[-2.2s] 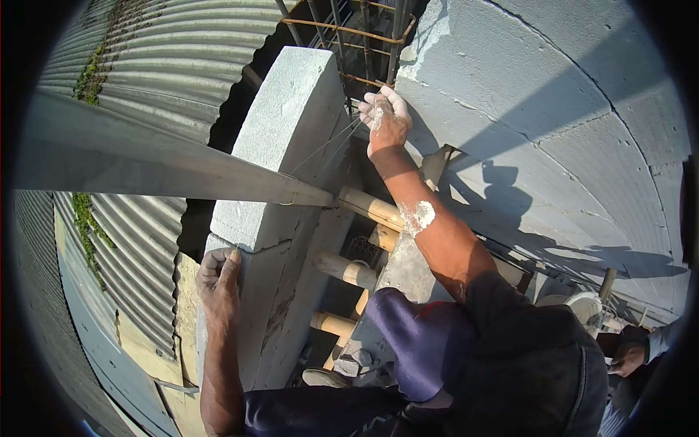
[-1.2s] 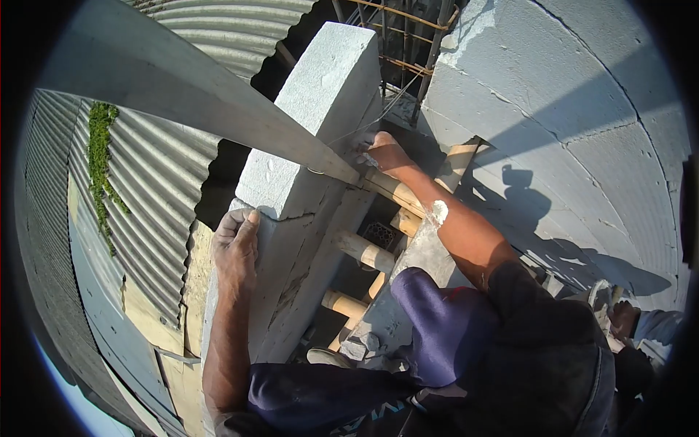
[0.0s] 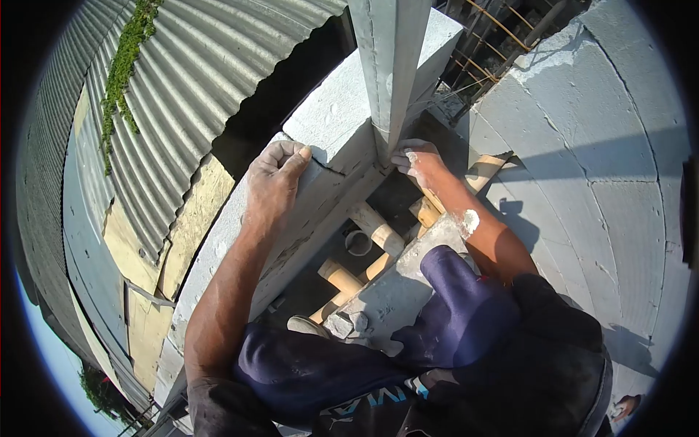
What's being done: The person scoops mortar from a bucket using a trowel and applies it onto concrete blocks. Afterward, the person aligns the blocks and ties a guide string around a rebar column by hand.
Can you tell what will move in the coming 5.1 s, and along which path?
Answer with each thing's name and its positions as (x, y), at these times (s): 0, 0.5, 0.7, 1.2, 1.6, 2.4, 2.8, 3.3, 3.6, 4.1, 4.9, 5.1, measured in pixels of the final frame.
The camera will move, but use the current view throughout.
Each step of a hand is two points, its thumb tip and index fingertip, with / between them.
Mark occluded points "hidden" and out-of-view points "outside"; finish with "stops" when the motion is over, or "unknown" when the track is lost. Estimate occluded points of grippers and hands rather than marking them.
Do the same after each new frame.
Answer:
thin white guide string: (398, 151) (395, 153) (392, 155) (391, 155) (393, 156) (391, 157) (376, 158) (366, 160) (361, 169) (353, 177) (364, 160) (368, 152)
left hand: (307, 150)/(307, 159) (306, 154)/(307, 162) (305, 153)/(307, 160) (304, 153)/(306, 160) (304, 153)/(308, 160) (306, 153)/(306, 161) (307, 155)/(306, 162) (307, 154)/(305, 160) (305, 156)/(306, 161) (306, 156)/(306, 163) (303, 139)/(303, 146) (327, 112)/(323, 120)
right hand: (402, 150)/(397, 146) (401, 153)/(395, 150) (401, 151)/(393, 150) (402, 155)/(394, 154) (400, 152)/(394, 152) (401, 151)/(395, 150) (388, 153)/(381, 149) (382, 150)/(377, 146) (372, 161)/(365, 158) (350, 174)/(345, 177) (374, 156)/(371, 151) (370, 146)/(370, 143)

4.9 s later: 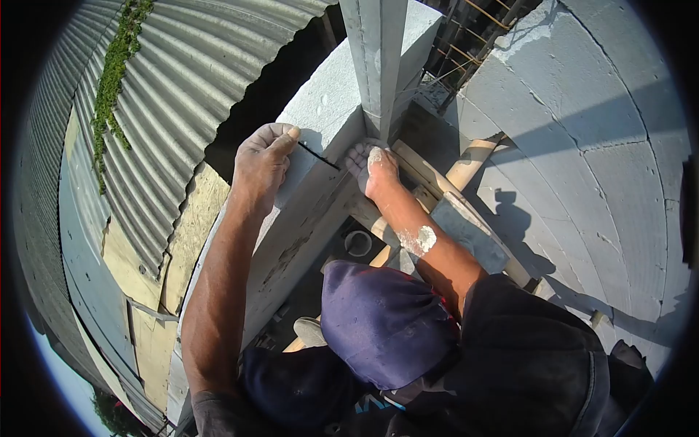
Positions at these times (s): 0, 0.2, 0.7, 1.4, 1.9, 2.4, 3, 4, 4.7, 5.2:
thin white guide string: (357, 151) (360, 143) (361, 147) (358, 141) (358, 157) (349, 164) (377, 144) (379, 142) (379, 142) (373, 144)
left hand: (297, 129)/(297, 137) (318, 101)/(315, 110) (360, 77)/(354, 84) (354, 82)/(351, 89) (359, 248)/(355, 197) (329, 211)/(333, 213) (335, 203)/(340, 208) (352, 202)/(356, 206) stops
right hand: (367, 146)/(364, 142) (362, 137)/(361, 134) (359, 146)/(359, 139) (363, 139)/(361, 134) (370, 140)/(363, 139) (385, 139)/(377, 143) (469, 60)/(470, 60) (478, 59)/(470, 56) (468, 64)/(468, 61) (471, 62)/(471, 57)

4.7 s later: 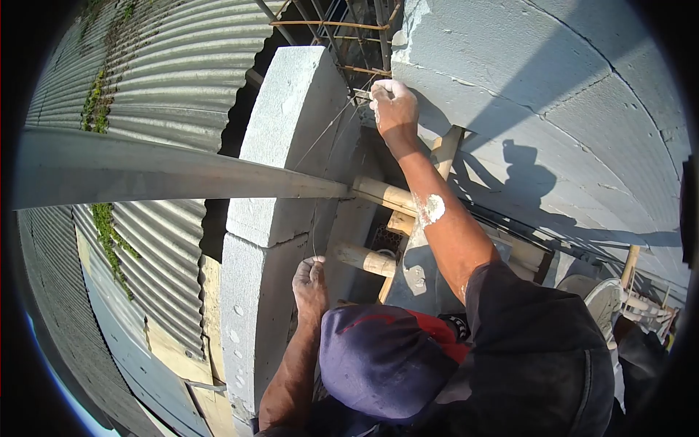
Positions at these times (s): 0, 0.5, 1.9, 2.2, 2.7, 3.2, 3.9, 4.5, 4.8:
thin white guide string: (318, 208) (313, 213) (309, 226) (301, 240) (310, 273) (301, 278) (206, 387) (124, 237) (80, 208)
left hand: (317, 262)/(322, 262) (317, 263)/(323, 263) (313, 255)/(321, 254) (307, 259)/(315, 258) (320, 295)/(326, 297) (316, 286)/(321, 287) (182, 296)/(197, 258) (120, 132)/(132, 99) (76, 85)/(91, 53)
right hand: (374, 84)/(377, 78) (376, 81)/(376, 73) (371, 61)/(371, 61) (337, 150)/(335, 137) (264, 249)/(280, 254) (257, 257)/(260, 262) outside/(264, 433) (315, 156)/(318, 147) (195, 133)/(198, 117)

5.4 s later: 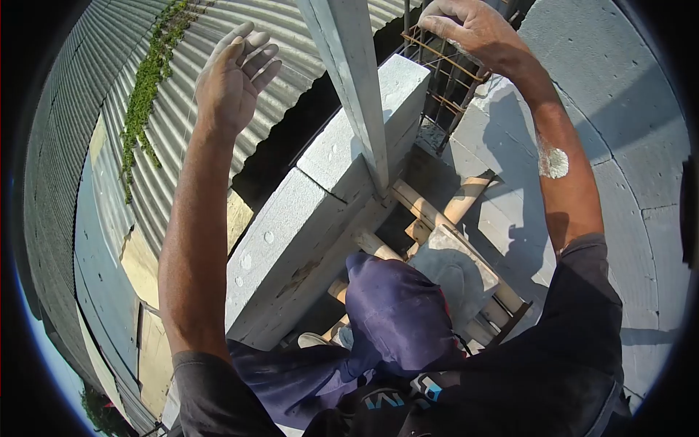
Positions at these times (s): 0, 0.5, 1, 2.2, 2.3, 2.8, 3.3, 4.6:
thin white guide string: (295, 31) (373, 41) (371, 29) (467, 31) (477, 27) (474, 5) (471, 10) (467, 11)
left hand: (237, 41)/(252, 26) (215, 51)/(237, 33) (169, 69)/(191, 32) (476, 52)/(473, 53) (469, 27)/(468, 29) (477, 12)/(480, 17) (485, 14)/(489, 18) (490, 16)/(489, 17)
right hand: (430, 33)/(431, 30) (498, 96)/(501, 93) (487, 75)/(487, 72) (499, 24)/(500, 21) (503, 19)/(502, 18) outside (492, 3)/outside (489, 14)/outside

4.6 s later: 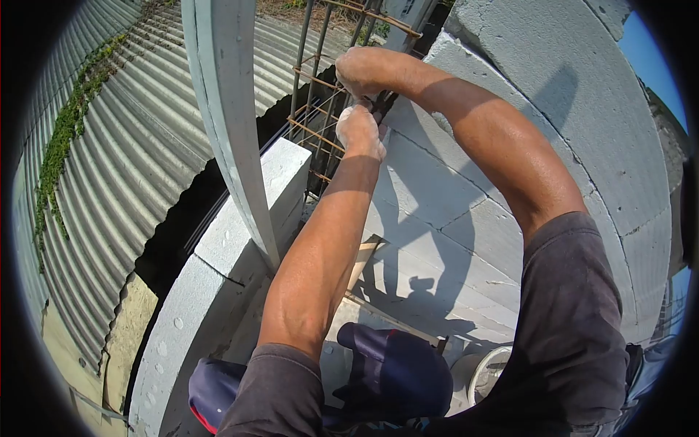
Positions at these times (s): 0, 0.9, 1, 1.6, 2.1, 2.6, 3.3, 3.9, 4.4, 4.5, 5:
thin white guide string: (347, 96) (376, 119) (376, 119) (382, 108) (375, 100) (355, 125) (353, 63) outside outside outside outside
left hand: (367, 99)/(367, 99) (375, 129)/(368, 122) (377, 132)/(367, 119) (375, 127)/(363, 103) (385, 114)/(379, 109) (365, 153)/(343, 131) (324, 27)/(325, 25) outside outside outside outside/(295, 22)
right hand: (367, 96)/(355, 83) (406, 123)/(402, 123) (405, 123)/(401, 122) (406, 120)/(407, 115) (395, 115)/(399, 114) (403, 123)/(403, 117) (421, 103)/(413, 111) (439, 79)/(418, 93) (432, 116)/(415, 116) (430, 131)/(413, 129) (337, 186)/(330, 178)

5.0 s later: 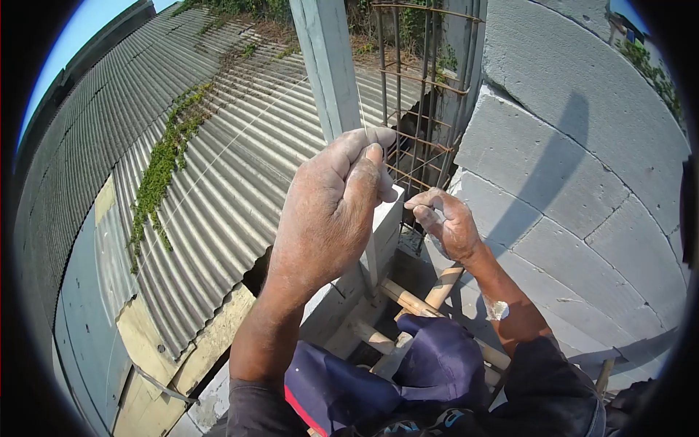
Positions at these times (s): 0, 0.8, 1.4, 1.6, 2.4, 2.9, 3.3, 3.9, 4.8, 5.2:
thin white guide string: (360, 104) (335, 129) (272, 126) (268, 144) (294, 126) (295, 132) (374, 146) (315, 136) (301, 134) (309, 136)
left hand: (377, 148)/(386, 142) (325, 169)/(344, 166) (331, 183)/(347, 188) (377, 200)/(385, 211) (434, 189)/(440, 178) (433, 186)/(443, 173) (405, 203)/(417, 188) (334, 157)/(337, 145) (304, 151)/(311, 139) (306, 146)/(321, 139)
right hand: (416, 209)/(413, 205) (349, 96)/(352, 102) (304, 126)/(309, 119) (299, 124)/(307, 122) (301, 102)/(303, 99) (290, 115)/(297, 103) (368, 134)/(396, 126) (333, 139)/(335, 132) (332, 141)/(326, 123) (330, 135)/(330, 128)

